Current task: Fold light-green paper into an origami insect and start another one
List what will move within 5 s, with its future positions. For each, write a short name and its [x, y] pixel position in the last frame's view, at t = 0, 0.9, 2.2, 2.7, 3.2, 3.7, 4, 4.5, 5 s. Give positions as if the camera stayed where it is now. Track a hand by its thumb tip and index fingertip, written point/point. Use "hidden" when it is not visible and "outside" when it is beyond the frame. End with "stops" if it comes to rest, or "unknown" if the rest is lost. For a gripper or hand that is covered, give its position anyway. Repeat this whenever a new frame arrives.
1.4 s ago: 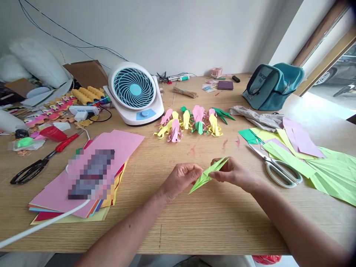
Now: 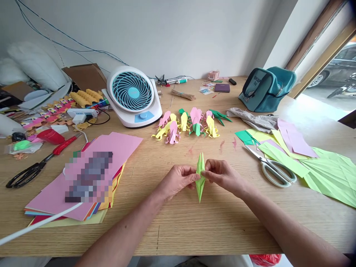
light-green folded origami insect: [200, 177] [197, 173] [198, 169] stops
left hand: [205, 178]/[203, 180] [205, 176]/[196, 183] [202, 177]/[205, 179] [202, 176]/[205, 176] [202, 176]/[202, 179] [205, 181]/[204, 182] [200, 176]/[199, 183] [199, 177]/[200, 180] [203, 173]/[203, 178]
right hand: [198, 174]/[206, 176] [197, 171]/[203, 172] [202, 174]/[205, 173] [203, 166]/[207, 174] [203, 177]/[204, 173] [206, 179]/[206, 177] [202, 175]/[199, 174] [201, 175]/[200, 177] [204, 176]/[203, 176]

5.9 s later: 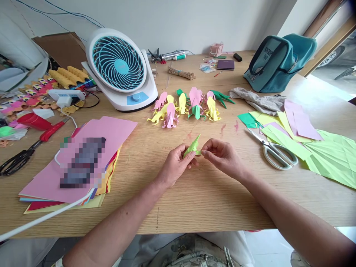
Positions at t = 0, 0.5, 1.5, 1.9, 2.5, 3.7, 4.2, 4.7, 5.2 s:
left hand: [198, 152]/[197, 154] [197, 154]/[195, 155] [198, 154]/[195, 157] [195, 152]/[190, 156] [196, 152]/[193, 157] [198, 152]/[194, 156] [195, 150]/[190, 146] [201, 157]/[198, 153] [195, 155]/[196, 157]
right hand: [200, 153]/[203, 155] [199, 155]/[200, 158] [199, 155]/[201, 158] [200, 155]/[198, 154] [199, 156]/[200, 160] [203, 156]/[208, 160] [212, 144]/[208, 148] [200, 153]/[202, 156] [200, 154]/[202, 159]

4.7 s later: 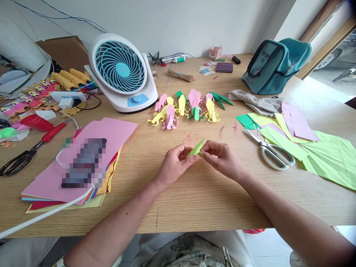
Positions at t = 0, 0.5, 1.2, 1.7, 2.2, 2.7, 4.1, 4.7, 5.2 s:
light-green folded origami insect: [196, 149] [194, 150] [194, 151] [195, 153] [197, 151] [196, 151] [199, 153] [198, 155] [198, 157]
left hand: [200, 157]/[197, 153] [194, 156]/[195, 157] [198, 155]/[192, 159] [199, 155]/[195, 158] [198, 153]/[194, 156] [197, 155]/[191, 157] [196, 156]/[196, 155] [197, 158]/[195, 159] [192, 162]/[194, 161]
right hand: [199, 153]/[201, 157] [199, 154]/[201, 159] [200, 157]/[211, 164] [202, 158]/[197, 153] [196, 159]/[198, 154] [194, 159]/[196, 155] [198, 159]/[205, 162] [199, 159]/[199, 161] [199, 161]/[201, 162]

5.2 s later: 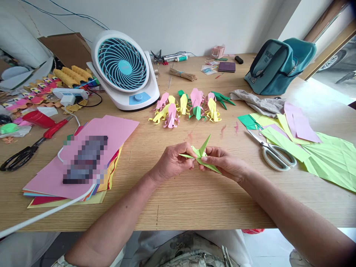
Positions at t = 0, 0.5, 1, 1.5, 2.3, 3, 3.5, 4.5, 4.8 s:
light-green folded origami insect: [199, 156] [200, 155] [200, 152] [198, 152] [198, 150] [199, 150] [199, 151] [202, 147] [202, 146]
left hand: [193, 161]/[195, 160] [193, 160]/[195, 160] [197, 152]/[193, 154] [197, 156]/[194, 158] [196, 152]/[195, 159] [199, 156]/[196, 160] [197, 157]/[190, 162] [189, 147]/[184, 159] [202, 155]/[199, 151]
right hand: [201, 160]/[202, 161] [199, 157]/[199, 161] [200, 154]/[201, 157] [197, 157]/[199, 158] [194, 156]/[200, 157] [196, 155]/[199, 157] [196, 159]/[200, 159] [202, 149]/[204, 156] [202, 148]/[202, 154]

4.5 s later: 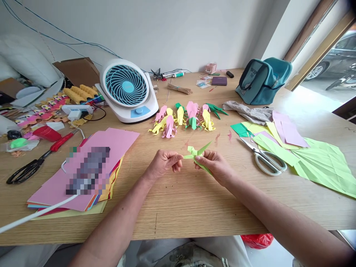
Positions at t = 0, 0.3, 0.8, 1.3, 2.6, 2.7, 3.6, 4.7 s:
light-green folded origami insect: [196, 155] [196, 154] [189, 158] [191, 159] [193, 154] [194, 153] [185, 153] [189, 156]
left hand: [184, 156]/[181, 167] [196, 162]/[194, 159] [191, 158]/[189, 159] [191, 158]/[188, 161] [188, 155]/[185, 160] [192, 160]/[190, 162] [186, 153]/[182, 150] [195, 161]/[191, 160]
right hand: [195, 157]/[199, 163] [196, 156]/[197, 161] [190, 161]/[191, 161] [192, 161]/[191, 165] [197, 153]/[198, 159] [197, 153]/[199, 158] [196, 155]/[194, 154] [193, 158]/[194, 160]

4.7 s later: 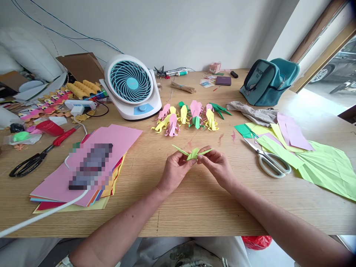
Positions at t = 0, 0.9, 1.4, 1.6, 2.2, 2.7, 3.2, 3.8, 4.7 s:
light-green folded origami insect: [193, 154] [199, 156] [201, 163] [204, 160] [199, 161] [196, 157] stops
right hand: [198, 156]/[199, 159] [202, 158]/[207, 158] [202, 164]/[203, 159] [202, 163]/[203, 160] [200, 160]/[200, 162] stops

